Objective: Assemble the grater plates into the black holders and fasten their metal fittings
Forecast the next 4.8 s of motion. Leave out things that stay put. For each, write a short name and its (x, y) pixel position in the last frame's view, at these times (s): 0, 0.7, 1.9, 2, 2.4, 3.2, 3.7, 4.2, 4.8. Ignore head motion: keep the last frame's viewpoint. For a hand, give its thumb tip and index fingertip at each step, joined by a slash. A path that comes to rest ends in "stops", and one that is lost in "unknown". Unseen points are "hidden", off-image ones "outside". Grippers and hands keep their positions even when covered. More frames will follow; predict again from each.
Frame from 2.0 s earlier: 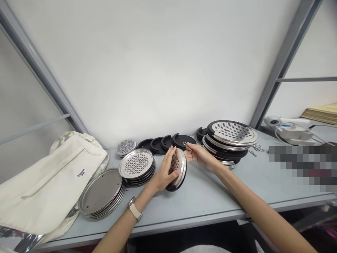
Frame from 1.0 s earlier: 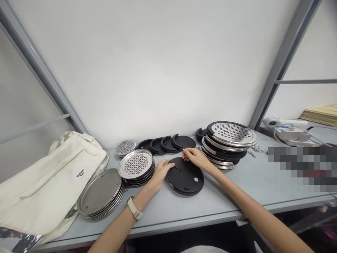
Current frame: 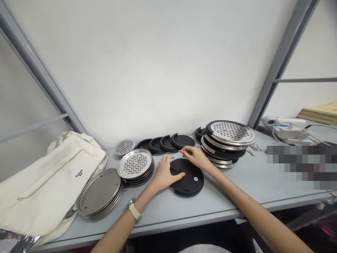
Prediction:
small metal hook clip: (181, 151) (180, 151) (175, 158) (175, 158) (175, 158) (169, 160) (170, 163) stops
left hand: (183, 173)/(177, 159) (182, 171)/(179, 164) (177, 162)/(175, 159) (177, 161)/(174, 157) (177, 161)/(175, 161) (167, 159)/(170, 159) (169, 164)/(172, 163) (169, 165)/(172, 164) (172, 164)/(174, 163)
right hand: (182, 151)/(181, 155) (182, 150)/(181, 153) (176, 158)/(178, 160) (176, 158)/(178, 159) (177, 158)/(178, 158) (176, 171)/(179, 168) (178, 169)/(178, 164) stops

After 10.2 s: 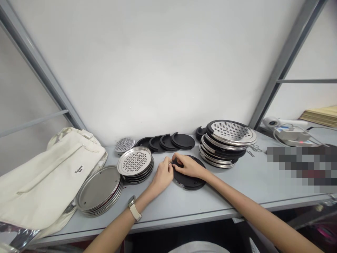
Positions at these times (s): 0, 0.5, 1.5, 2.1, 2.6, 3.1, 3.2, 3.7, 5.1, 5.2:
round black holder with steel grater plate: (189, 172) (189, 172) (189, 170) (189, 170) (190, 171) (188, 170) (188, 170) (187, 170) (176, 176) (175, 175)
small metal hook clip: (172, 162) (171, 162) (172, 160) (173, 158) (175, 158) (184, 149) (184, 150) (187, 151) (182, 151) (182, 151)
left hand: (170, 165)/(173, 164) (170, 164)/(172, 164) (172, 160)/(172, 160) (174, 160)/(173, 163) (173, 164)/(174, 165) (192, 189)/(190, 175) (194, 197)/(192, 178) (175, 177)/(178, 176) (189, 198)/(197, 181) (186, 194)/(195, 183)
right hand: (175, 166)/(174, 162) (175, 166)/(174, 163) (175, 163)/(175, 160) (176, 158)/(176, 156) (174, 158)/(177, 162) (185, 148)/(186, 154) (184, 149)/(186, 155) (187, 151)/(188, 156) (182, 151)/(182, 156) (182, 151)/(182, 156)

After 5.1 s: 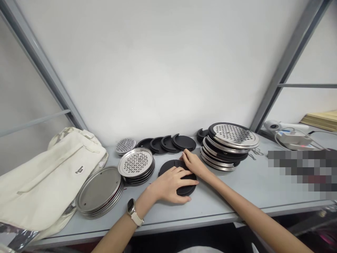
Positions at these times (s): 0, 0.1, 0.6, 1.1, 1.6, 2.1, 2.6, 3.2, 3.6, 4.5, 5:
round black holder with steel grater plate: (177, 178) (176, 177) (171, 177) (174, 181) stops
small metal hook clip: (183, 153) (183, 153) (183, 154) (180, 157) (180, 162) (182, 162) stops
left hand: (190, 201)/(198, 184) (187, 197)/(197, 185) (180, 172)/(181, 169) (181, 172)/(183, 168) (180, 172)/(179, 170) (180, 172)/(178, 170) (182, 170)/(176, 173) stops
right hand: (183, 153)/(183, 158) (183, 153)/(183, 158) (184, 154)/(184, 158) (180, 156)/(181, 161) (181, 162)/(186, 168) (182, 163)/(188, 168) (183, 163)/(190, 167) (182, 163)/(189, 166) (183, 164)/(189, 167) (184, 164)/(188, 169) (183, 165)/(189, 170)

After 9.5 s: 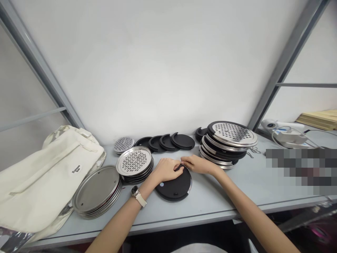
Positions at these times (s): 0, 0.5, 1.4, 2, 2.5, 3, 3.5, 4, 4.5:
round black holder with steel grater plate: (173, 181) (173, 182) (173, 187) stops
small metal hook clip: (181, 163) (181, 163) (184, 169) stops
left hand: (182, 168)/(176, 171) (182, 168)/(176, 171) (183, 177)/(176, 177) (184, 176)/(174, 177) (185, 176)/(175, 177) (184, 176)/(178, 176) (184, 177)/(183, 173) stops
right hand: (182, 163)/(186, 168) (183, 164)/(187, 169) (184, 168)/(191, 176) (187, 170)/(194, 177) (187, 171)/(193, 178) (187, 171)/(189, 178) (187, 171)/(184, 175) (188, 172)/(185, 176) (188, 172)/(190, 179)

